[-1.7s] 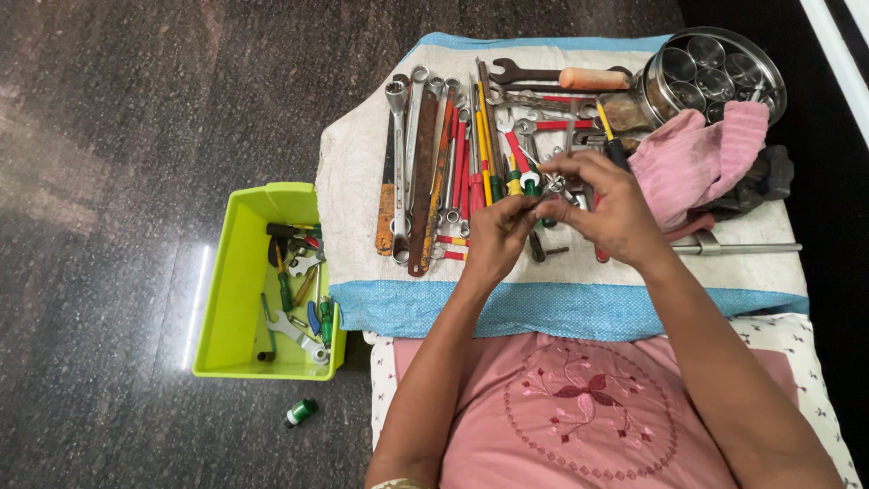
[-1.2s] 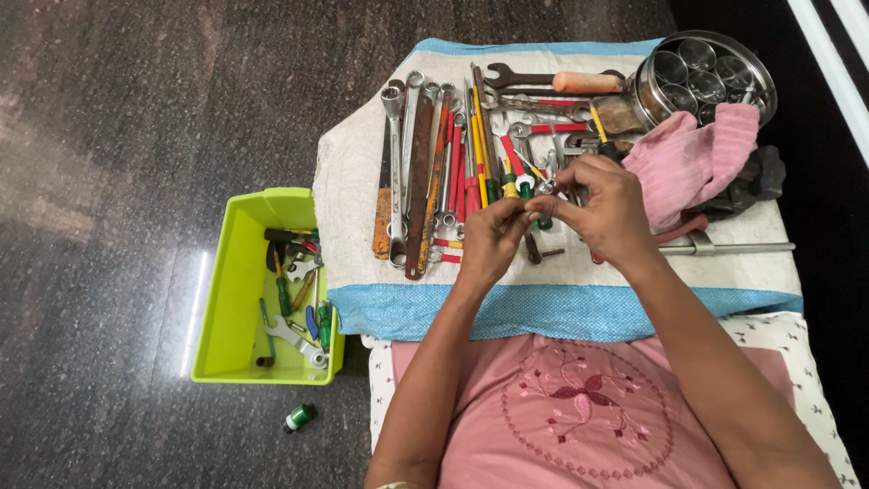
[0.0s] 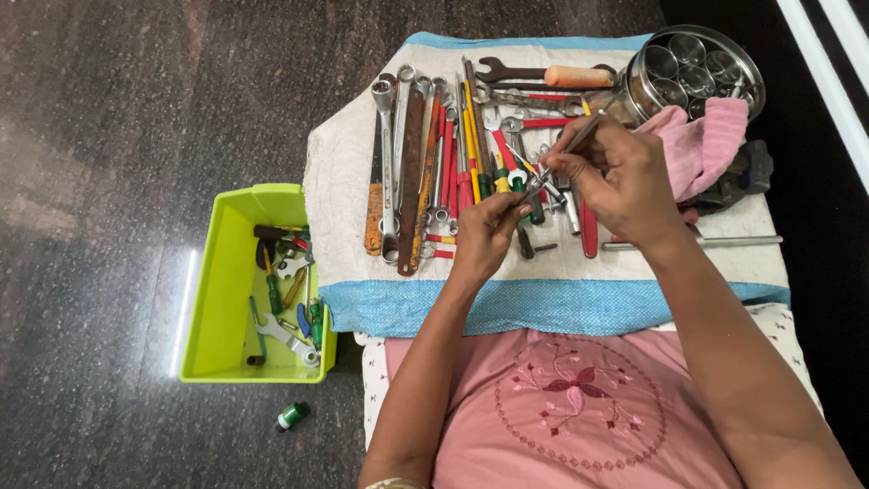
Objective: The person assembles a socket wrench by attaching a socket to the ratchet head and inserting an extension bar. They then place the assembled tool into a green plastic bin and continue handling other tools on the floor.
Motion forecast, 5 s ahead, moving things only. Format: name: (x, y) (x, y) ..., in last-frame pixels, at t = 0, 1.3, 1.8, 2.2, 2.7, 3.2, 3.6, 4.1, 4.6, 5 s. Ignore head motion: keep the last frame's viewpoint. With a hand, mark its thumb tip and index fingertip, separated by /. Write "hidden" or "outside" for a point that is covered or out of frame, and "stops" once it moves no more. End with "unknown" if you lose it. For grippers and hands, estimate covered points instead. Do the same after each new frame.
yellow-handled socket driver: (517, 204) (507, 202) (503, 199) (501, 191) (494, 211) (523, 204) (531, 205) stops
thin steel rod bit: (581, 136) (554, 123) (564, 84) (561, 125) (542, 122) stops
steel extension bar with yellow band: (540, 179) (540, 179) (540, 179) (540, 179) (534, 159) (604, 92) (613, 74) (629, 53) (666, 82) (634, 70)
left hand: (527, 209)/(527, 199) (518, 204)/(524, 203) (517, 197)/(517, 194) (510, 193)/(510, 192) (497, 190)/(500, 194) (536, 206)/(534, 195) (542, 209)/(543, 199) stops
right hand: (555, 154)/(559, 145) (525, 150)/(532, 142) (534, 125)/(535, 120) (551, 145)/(561, 133) (533, 188)/(534, 176) (601, 116)/(587, 121) (607, 106)/(591, 104) (602, 109)/(601, 89) (655, 118)/(634, 124) (637, 99)/(605, 127)

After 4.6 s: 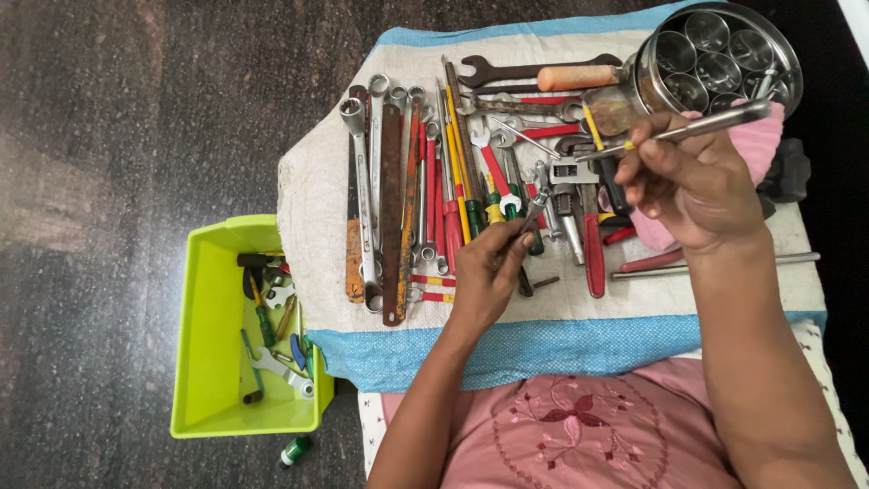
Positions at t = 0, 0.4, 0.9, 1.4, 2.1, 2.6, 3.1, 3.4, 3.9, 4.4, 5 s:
yellow-handled socket driver: (520, 234) (521, 236) (520, 236) (516, 241) (520, 240) (525, 285) (517, 257) (524, 291) (528, 291) (517, 261) (504, 255)
steel extension bar with yellow band: (672, 134) (635, 132) (623, 135) (599, 127) (577, 143) (589, 142) (590, 150) (595, 155) (585, 140) (577, 138) (547, 134)
left hand: (532, 239)/(532, 225) (534, 239)/(531, 224) (534, 240)/(531, 224) (529, 244)/(533, 228) (529, 245)/(539, 238) (539, 257)/(553, 261) (525, 251)/(520, 241) (543, 259)/(556, 266) (541, 255)/(556, 262) (529, 248)/(531, 241) (519, 242)/(522, 239)
right hand: (662, 143)/(637, 146) (638, 130)/(601, 156) (609, 144)/(582, 166) (584, 147)/(572, 173) (598, 157)/(565, 162) (581, 167)/(564, 161) (572, 171)/(557, 164) (577, 180)/(561, 180) (558, 234)/(535, 222) (550, 231)/(533, 216) (559, 211)/(550, 183)

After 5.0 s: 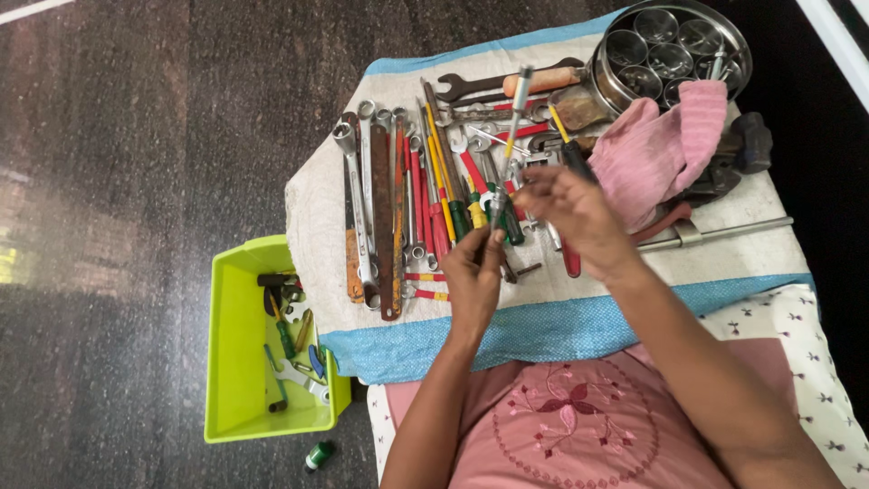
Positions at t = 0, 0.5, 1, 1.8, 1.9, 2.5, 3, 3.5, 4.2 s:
yellow-handled socket driver: (490, 247) (502, 276) (503, 277) (503, 275) (503, 276) (498, 269) (498, 271) (501, 264) (500, 254)
steel extension bar with yellow band: (512, 133) (516, 130) (526, 130) (523, 128) (526, 129) (524, 132) (524, 133) (534, 132) (536, 130)
left hand: (502, 234)/(506, 232) (508, 240)/(522, 243) stops
right hand: (530, 200)/(523, 177) (512, 205)/(515, 170) (517, 206)/(503, 187) (533, 197)/(522, 168) (518, 207)/(517, 164) (510, 206)/(515, 167) (518, 206)/(520, 161) (525, 195)/(520, 160) (515, 200)/(516, 162)

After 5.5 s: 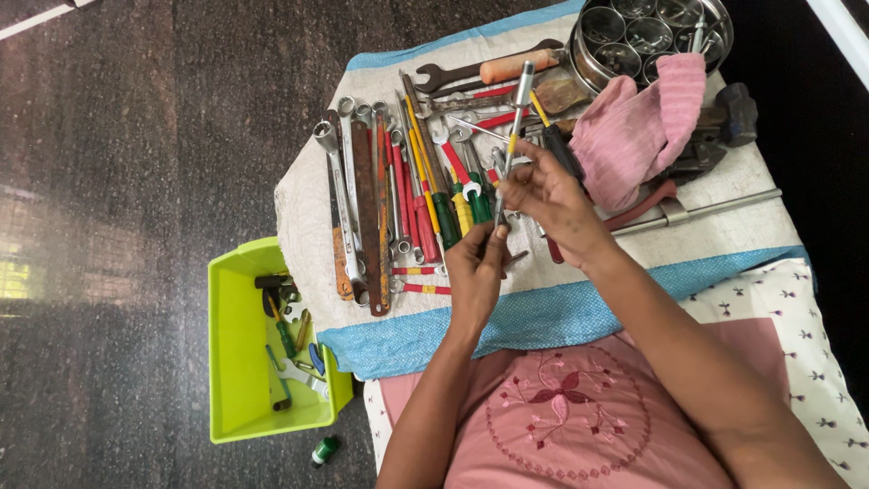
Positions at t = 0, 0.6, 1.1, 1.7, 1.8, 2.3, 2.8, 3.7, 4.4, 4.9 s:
yellow-handled socket driver: (493, 242) (493, 243) (494, 243) (495, 245) (493, 261) (488, 274) (501, 261) (370, 301) (391, 288) (429, 278)
thin steel rod bit: (485, 130) (485, 130) (485, 130) (485, 130) (485, 130) (485, 130) (485, 130) (474, 125) (575, 93) (618, 97)
steel extension bar with yellow band: (517, 125) (517, 127) (520, 124) (523, 122) (523, 123) (549, 149) (582, 159) (422, 188) (464, 193) (507, 203)
left hand: (503, 229)/(509, 229) (503, 229)/(509, 230) (505, 228)/(511, 228) (504, 229)/(512, 230) (505, 228)/(516, 233) (507, 246)/(513, 258) (518, 253)/(522, 250) (405, 231)/(399, 227) (441, 233)/(438, 226) (478, 236)/(473, 227)
right hand: (505, 193)/(509, 147) (515, 185)/(513, 148) (506, 193)/(510, 149) (505, 194)/(505, 159) (505, 194)/(500, 166) (571, 147)/(549, 134) (614, 134)/(590, 130) (489, 135)/(495, 125) (598, 94)/(596, 91) (589, 132)/(578, 123)

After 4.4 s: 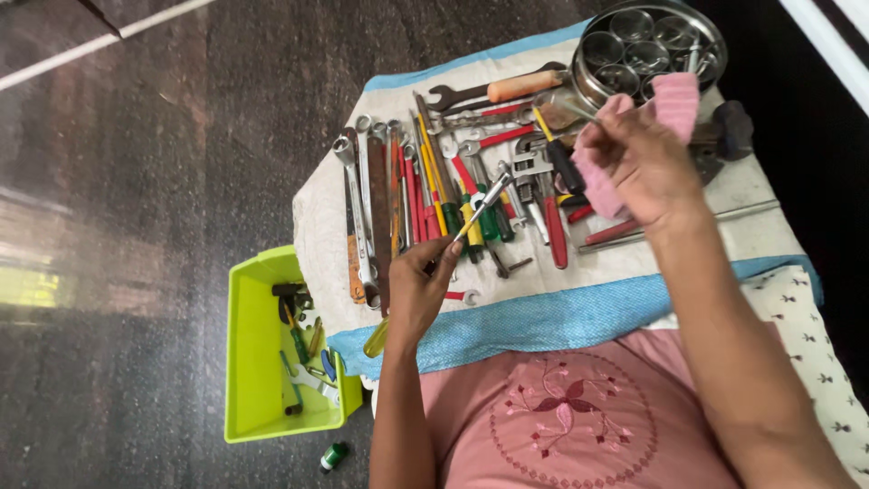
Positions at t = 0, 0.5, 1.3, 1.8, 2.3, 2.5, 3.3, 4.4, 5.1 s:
yellow-handled socket driver: (409, 296) (445, 287) (469, 293) (478, 276) (456, 284) (456, 304) (449, 312) (466, 189) (482, 163)
thin steel rod bit: (587, 117) (627, 120) (645, 122) (668, 195) (672, 177) (653, 140) (529, 121) outside outside
steel extension bar with yellow band: (481, 208) (521, 217) (540, 221) (545, 246) (538, 239) (539, 234) (486, 224) (441, 62) (452, 70)
left hand: (458, 245)/(455, 239) (493, 248)/(488, 241) (510, 255)/(515, 251) (514, 267)/(514, 257) (498, 260)/(497, 246) (507, 264)/(505, 253) (481, 218)/(496, 221) (445, 41)/(457, 27) (468, 50)/(462, 41)
right hand: (609, 118)/(606, 115) (599, 151)/(589, 143) (595, 167)/(595, 159) (613, 232)/(609, 216) (606, 217)/(610, 206) (594, 190)/(592, 187) (515, 154)/(499, 153) outside outside

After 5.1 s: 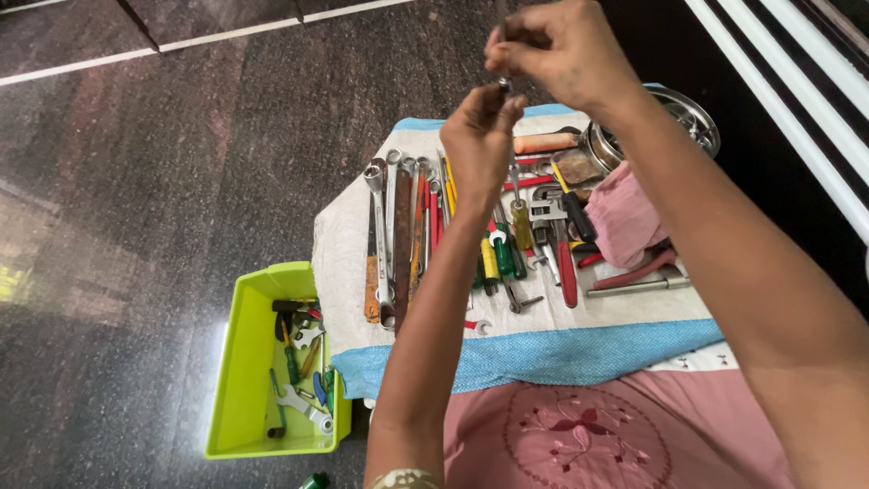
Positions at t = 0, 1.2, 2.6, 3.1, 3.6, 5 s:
yellow-handled socket driver: (517, 197) (524, 184) (601, 180) (547, 221) (502, 274) (540, 245)
thin steel rod bit: (502, 27) (426, 43) (384, 201) (352, 180) (332, 134) (403, 68)
steel extension bar with yellow band: (508, 115) (464, 110) (465, 192) (443, 199) (401, 192) (462, 147)
left hand: (520, 102)/(515, 95) (465, 90)/(463, 85) (408, 191)/(409, 192) (413, 193)/(431, 173) (384, 188)/(416, 201) (499, 193)/(498, 182)
right hand: (496, 50)/(493, 46) (609, 71)/(612, 44) (641, 174)/(629, 168) (573, 235)/(564, 214) (518, 276)/(505, 297) (541, 266)/(543, 257)

